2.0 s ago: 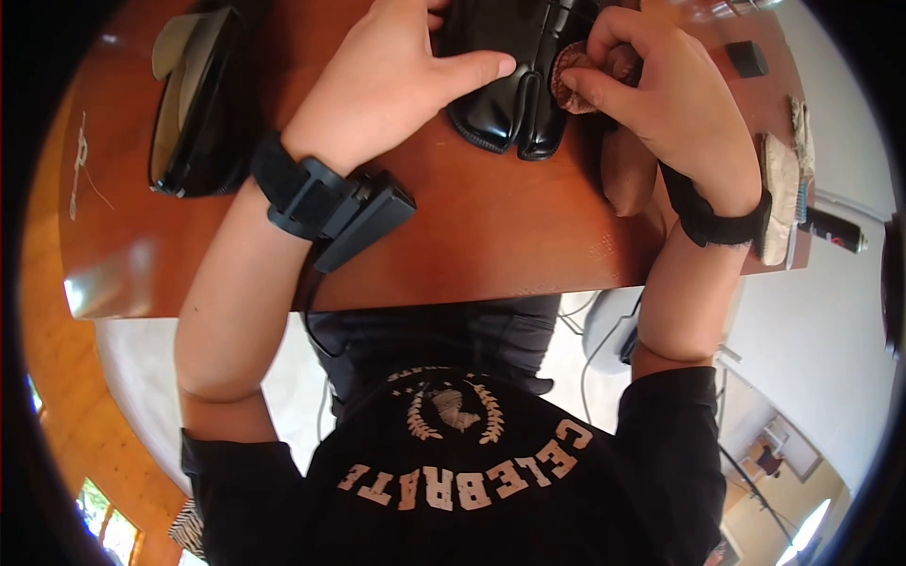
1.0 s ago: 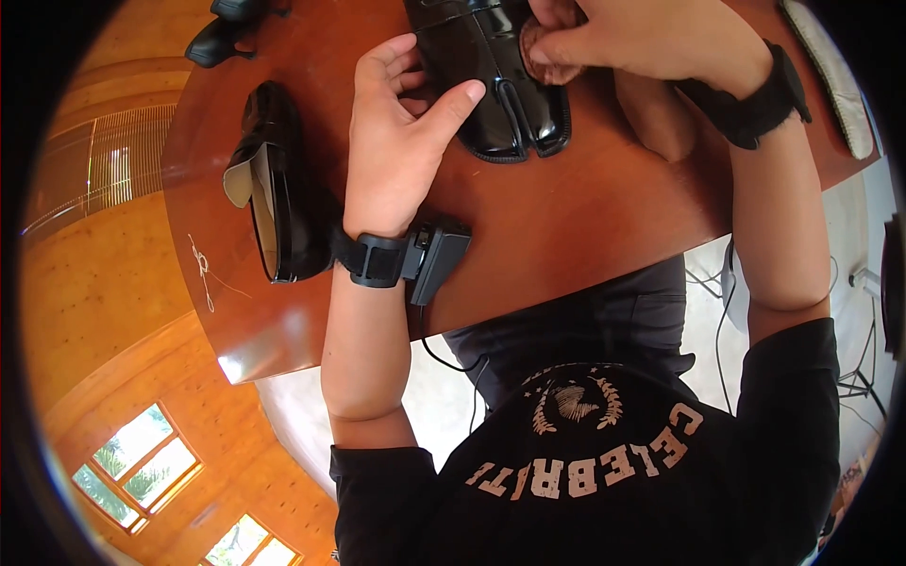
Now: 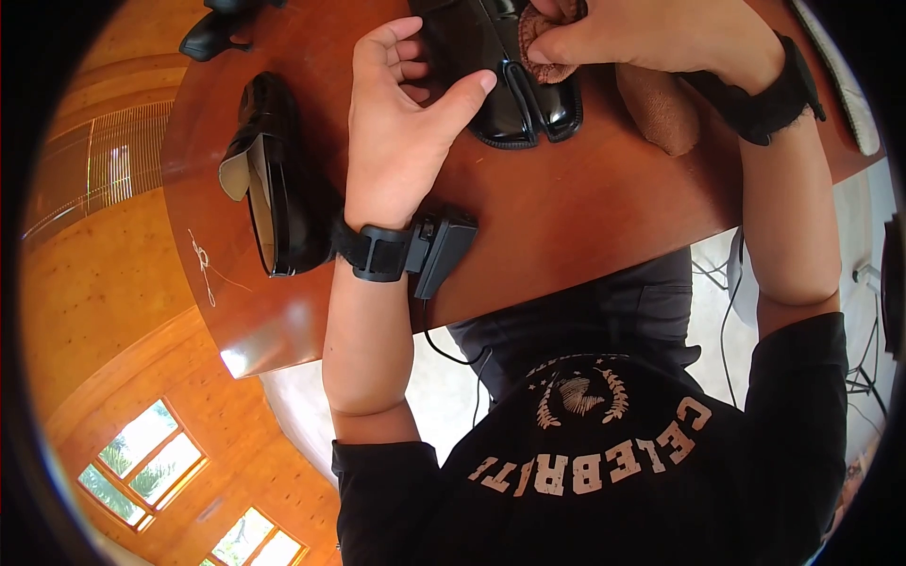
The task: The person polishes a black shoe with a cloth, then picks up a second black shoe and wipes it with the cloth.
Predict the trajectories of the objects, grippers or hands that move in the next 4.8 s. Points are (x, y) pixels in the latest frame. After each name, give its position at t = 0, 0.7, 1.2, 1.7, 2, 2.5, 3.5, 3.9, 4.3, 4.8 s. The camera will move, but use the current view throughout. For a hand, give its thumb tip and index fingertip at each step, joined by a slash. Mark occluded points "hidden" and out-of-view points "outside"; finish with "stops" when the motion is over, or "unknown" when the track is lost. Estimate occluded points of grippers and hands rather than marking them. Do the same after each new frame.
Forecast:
brown polishing cloth: (546, 47) (540, 38) (548, 27) (546, 40) (549, 30) (546, 36) (552, 28) (562, 26) (561, 27) (545, 28)
black split-toe leather shoe: (495, 51) (500, 54) (502, 53) (501, 55) (502, 54) (501, 55) (516, 54) stops
left hand: (483, 79)/(416, 27) (471, 70)/(417, 26) (472, 70)/(419, 26) (472, 71)/(418, 27) (471, 70)/(417, 26) (458, 72)/(416, 28) stops
right hand: (552, 51)/(597, 23) (544, 28)/(587, 9) (551, 8)/outside (554, 28)/(589, 7) (552, 8)/outside (552, 20)/(586, 0) (556, 11)/outside stops

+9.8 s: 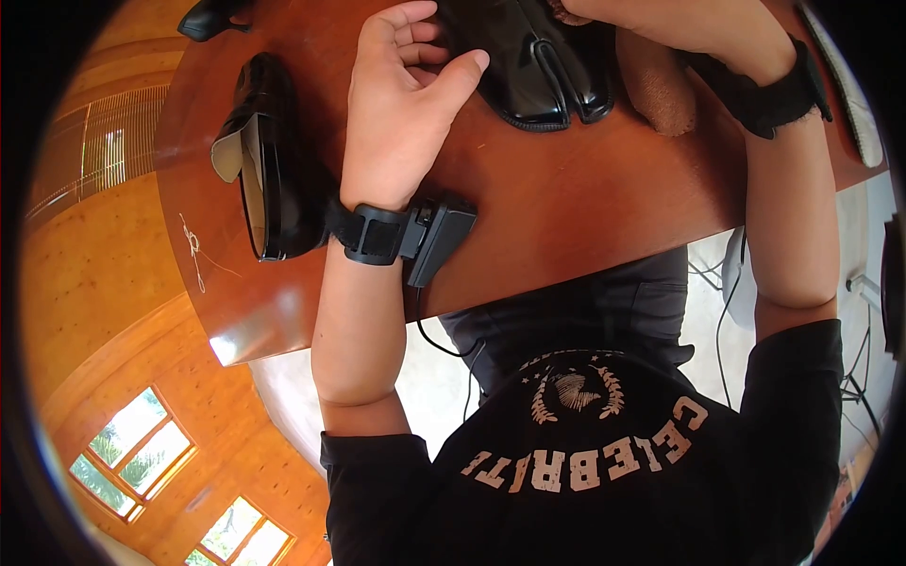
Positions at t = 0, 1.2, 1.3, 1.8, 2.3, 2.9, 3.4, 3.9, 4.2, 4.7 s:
brown polishing cloth: (569, 14) (568, 13) (572, 13) (574, 12) (570, 13) (555, 20) (556, 16) outside outside outside
black split-toe leather shoe: (522, 40) (521, 39) (522, 39) (524, 40) (524, 38) (523, 41) (521, 41) (515, 28) (511, 19) (503, 7)
right hand: outside outside outside outside outside (535, 4)/outside outside outside outside outside

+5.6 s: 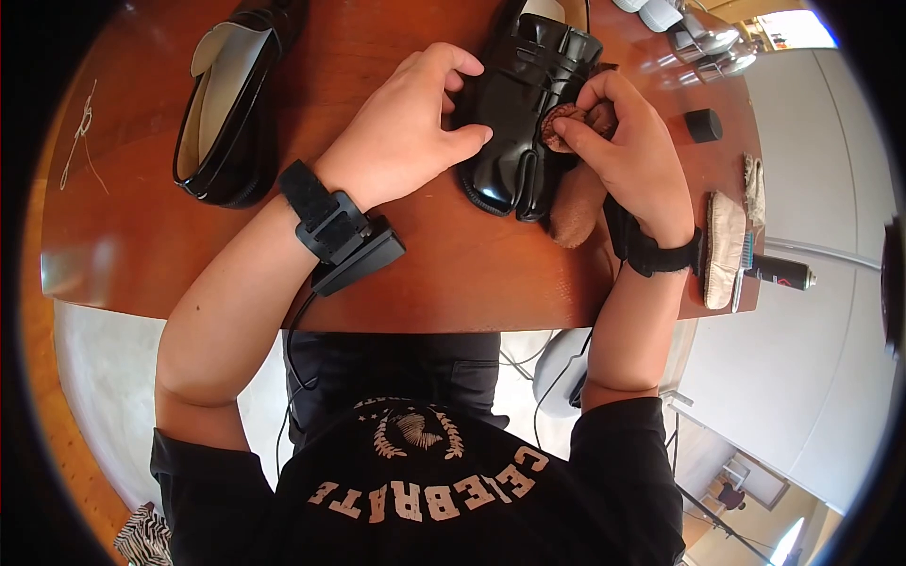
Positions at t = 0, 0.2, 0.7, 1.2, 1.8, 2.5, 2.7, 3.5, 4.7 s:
brown polishing cloth: (575, 126) (574, 128) (572, 126) (578, 128) (569, 153) (567, 156) (571, 134) (571, 143) (570, 154)
right hand: (560, 125)/(582, 114) (557, 127)/(580, 119) (554, 124)/(579, 121) (564, 124)/(581, 119) (554, 151)/(576, 144) (550, 152)/(575, 152) (555, 131)/(581, 136) (557, 132)/(579, 140) (555, 148)/(576, 152)

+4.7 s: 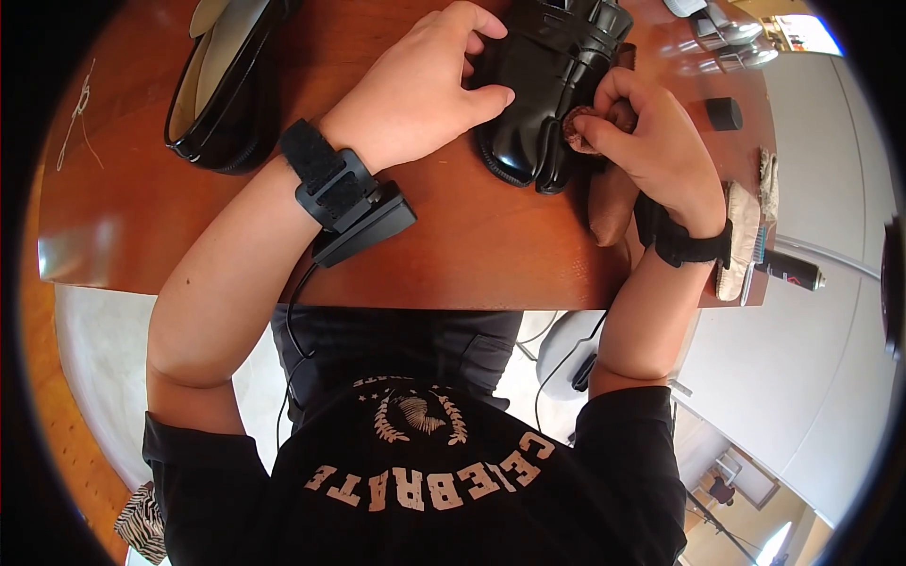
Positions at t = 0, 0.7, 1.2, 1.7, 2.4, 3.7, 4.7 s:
brown polishing cloth: (593, 127) (593, 123) (591, 122) (589, 121) (590, 117) (594, 114) (603, 104)
right hand: (578, 119)/(599, 127) (577, 118)/(597, 122) (577, 114)/(602, 121) (576, 114)/(598, 122) (575, 109)/(602, 118) (579, 112)/(604, 109) (587, 97)/(609, 102)

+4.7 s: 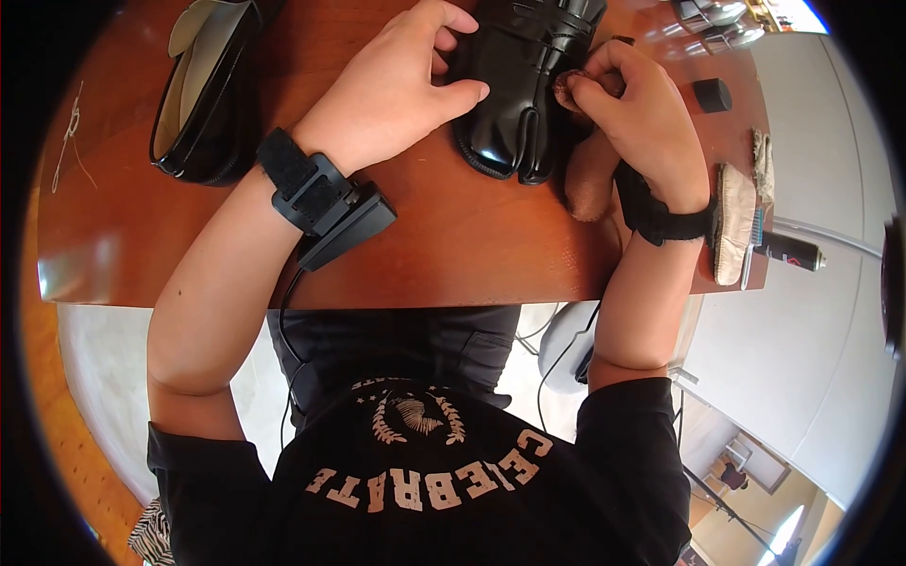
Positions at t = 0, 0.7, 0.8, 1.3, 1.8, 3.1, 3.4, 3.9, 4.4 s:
brown polishing cloth: (583, 91) (575, 102) (574, 102) (580, 90) (575, 98) (573, 109) (578, 93) (574, 99) (580, 92)
right hand: (565, 85)/(589, 88) (555, 98)/(584, 99) (553, 98)/(584, 99) (564, 81)/(587, 88) (556, 92)/(584, 90) (555, 108)/(584, 94) (555, 94)/(585, 89) (556, 94)/(587, 93) (566, 83)/(587, 84)

